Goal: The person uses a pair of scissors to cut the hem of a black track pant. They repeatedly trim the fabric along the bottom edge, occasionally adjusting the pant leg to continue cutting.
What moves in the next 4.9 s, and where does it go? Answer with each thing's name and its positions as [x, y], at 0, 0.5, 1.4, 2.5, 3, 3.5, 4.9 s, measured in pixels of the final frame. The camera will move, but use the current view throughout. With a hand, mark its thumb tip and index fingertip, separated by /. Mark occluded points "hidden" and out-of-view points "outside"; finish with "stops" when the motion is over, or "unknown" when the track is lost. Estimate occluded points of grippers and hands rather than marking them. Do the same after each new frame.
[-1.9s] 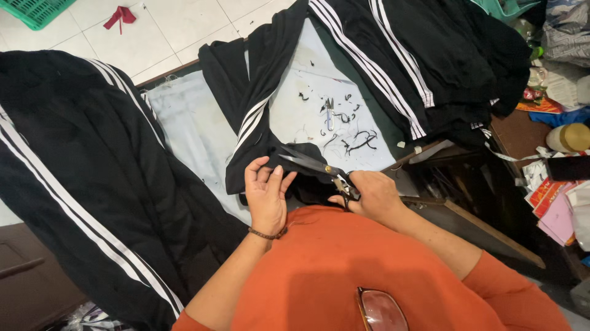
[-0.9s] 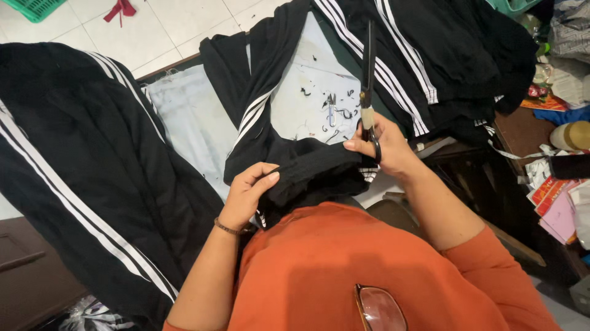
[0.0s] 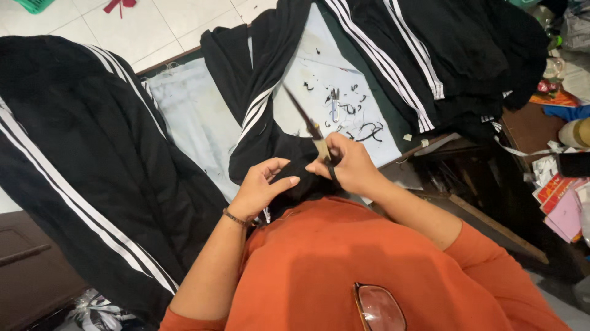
large black-handled scissors: [315, 131] [345, 138] [341, 172] [372, 98] [338, 110] [338, 107] [348, 174]
left hand: [296, 181]/[296, 166] [285, 172]/[285, 156] [291, 177]/[289, 158] [289, 193]/[290, 175] [303, 194]/[306, 173] [303, 191]/[299, 174] [302, 175]/[302, 164]
right hand: [309, 168]/[324, 159] [339, 183]/[357, 160] [356, 205]/[374, 185] [350, 151]/[360, 133] [319, 161]/[333, 142] [312, 163]/[328, 140] [361, 216]/[384, 194]

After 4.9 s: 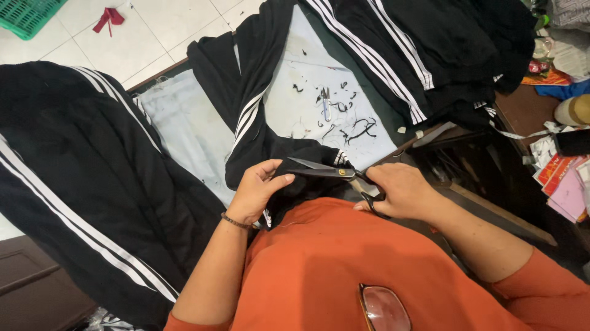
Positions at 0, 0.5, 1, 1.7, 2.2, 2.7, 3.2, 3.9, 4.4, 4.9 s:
large black-handled scissors: [341, 172] [342, 168] [344, 142] [376, 125] [346, 147] [382, 150] [349, 76] [378, 51] [381, 116] [367, 140]
black track pants with white stripes: [254, 129] [253, 129] [255, 133] [258, 150] [265, 139] [268, 125] [270, 119] [280, 157] stops
left hand: [294, 177]/[293, 166] [289, 179]/[289, 167] [300, 192]/[297, 179] [256, 198]/[246, 196] [266, 74]/[265, 67] [256, 42]/[258, 45] [288, 70]/[295, 59] [308, 121]/[319, 106] [311, 118]/[312, 101] [303, 115]/[302, 97]
right hand: [358, 212]/[379, 188] [357, 199]/[378, 184] [333, 188]/[352, 164] [361, 149]/[373, 154] [354, 170]/[363, 166] [386, 170]/[395, 169] [343, 106]/[360, 97] [342, 101]/[356, 94] [369, 157]/[397, 142] [367, 177]/[398, 170]

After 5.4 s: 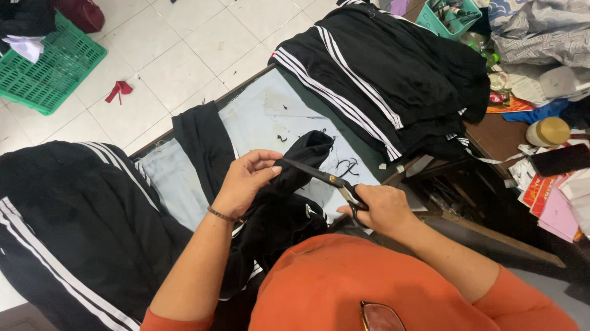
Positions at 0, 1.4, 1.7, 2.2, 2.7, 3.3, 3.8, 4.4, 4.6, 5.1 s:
large black-handled scissors: [334, 179] [288, 164] [301, 149] [331, 202] [324, 201] [334, 197] [293, 171] [342, 138] stops
black track pants with white stripes: [260, 207] [238, 196] [236, 206] [230, 202] [233, 200] [233, 200] [232, 201] stops
left hand: [279, 170]/[279, 158] [279, 196]/[278, 201] [274, 195]/[275, 195] [266, 193]/[266, 193] [276, 196]/[272, 190] [278, 197]/[275, 192] [274, 199]/[267, 190] [256, 205]/[258, 207] [254, 203]/[260, 209] [253, 207]/[251, 190]
right hand: [341, 211]/[366, 204] [284, 206]/[298, 189] [290, 190]/[301, 181] [338, 238]/[358, 218] [332, 233]/[352, 217] [332, 224]/[350, 215] [299, 183]/[307, 175] [326, 178]/[332, 173] [324, 175]/[329, 169] [313, 179]/[323, 170]

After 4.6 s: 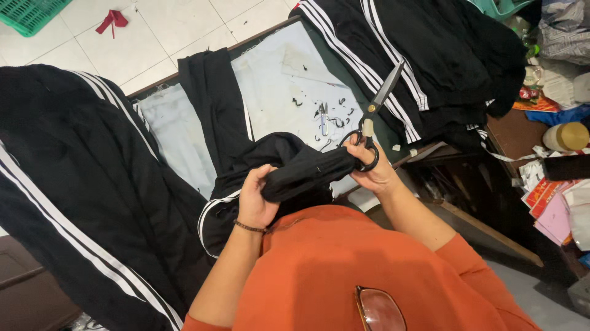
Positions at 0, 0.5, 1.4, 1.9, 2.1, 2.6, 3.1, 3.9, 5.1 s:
large black-handled scissors: [372, 109] [368, 110] [334, 100] [374, 96] [352, 124] [349, 168] [344, 166] [325, 97] [335, 141]
black track pants with white stripes: [242, 163] [239, 162] [241, 166] [235, 158] [233, 159] [232, 156] [232, 156] [242, 175] [238, 165]
left hand: [266, 167]/[272, 174] [266, 171]/[266, 153] [314, 169]/[309, 160] [277, 157]/[279, 153] [275, 155]/[276, 151] [271, 153]/[273, 151] [275, 156]/[277, 154] [298, 196]/[290, 184] [284, 146]/[274, 126]
right hand: [347, 148]/[352, 142] [332, 151]/[344, 143] [313, 157]/[323, 140] [344, 130]/[360, 128] [338, 165]/[356, 153] [358, 204]/[381, 185] [351, 198]/[372, 187] [307, 135]/[316, 123] [319, 172]/[332, 164]

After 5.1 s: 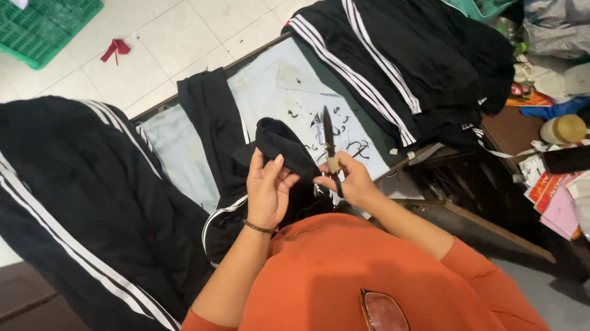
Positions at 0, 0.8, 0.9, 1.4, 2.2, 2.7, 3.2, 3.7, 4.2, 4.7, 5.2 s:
large black-handled scissors: [330, 151] [366, 180] [366, 183] [388, 188] [311, 107] [326, 138] [327, 155] [356, 173] [350, 176] [358, 179] [358, 180]
black track pants with white stripes: [238, 179] [257, 173] [258, 173] [267, 178] [263, 185] [259, 172] [272, 169] [245, 179] [248, 181] [254, 179] [256, 180]
left hand: [281, 159]/[270, 140] [325, 165]/[300, 140] [331, 167]/[308, 141] [349, 157]/[347, 162] [331, 208]/[328, 211] [274, 176]/[281, 175] [252, 166]/[258, 166] [291, 171]/[271, 155] [302, 171]/[293, 165] [314, 170]/[309, 162] [321, 172]/[315, 164]
right hand: [316, 182]/[329, 173] [364, 210]/[391, 207] [365, 215]/[391, 210] [377, 219]/[397, 218] [323, 145]/[322, 133] [327, 172]/[341, 165] [325, 187]/[335, 174] [355, 204]/[375, 189] [358, 205]/[378, 194] [363, 209]/[384, 200] [358, 212]/[382, 203]

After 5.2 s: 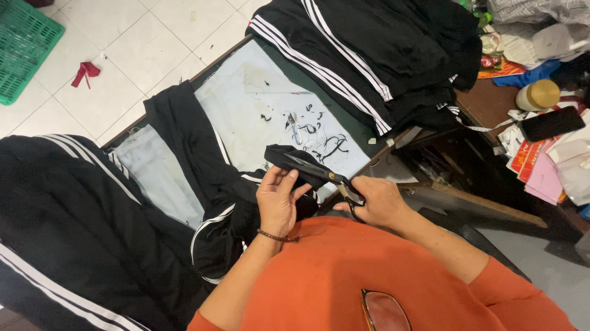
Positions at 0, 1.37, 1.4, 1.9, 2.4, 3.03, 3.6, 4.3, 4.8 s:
large black-handled scissors: [332, 177] [335, 180] [335, 180] [322, 145] [309, 112] [346, 152] [352, 172] [344, 166] [341, 166]
left hand: [293, 174]/[287, 166] [309, 182]/[291, 161] [309, 182]/[291, 161] [309, 192]/[309, 184] [313, 190]/[310, 205] [269, 150]/[271, 166] [286, 148]/[278, 136] [298, 157]/[287, 142] [302, 158]/[292, 146]
right hand: [336, 208]/[359, 195] [341, 210]/[360, 202] [341, 211]/[360, 202] [314, 177]/[325, 166] [302, 143]/[310, 128] [335, 179]/[342, 171] [355, 200]/[375, 189] [351, 193]/[372, 186] [345, 198]/[368, 187]

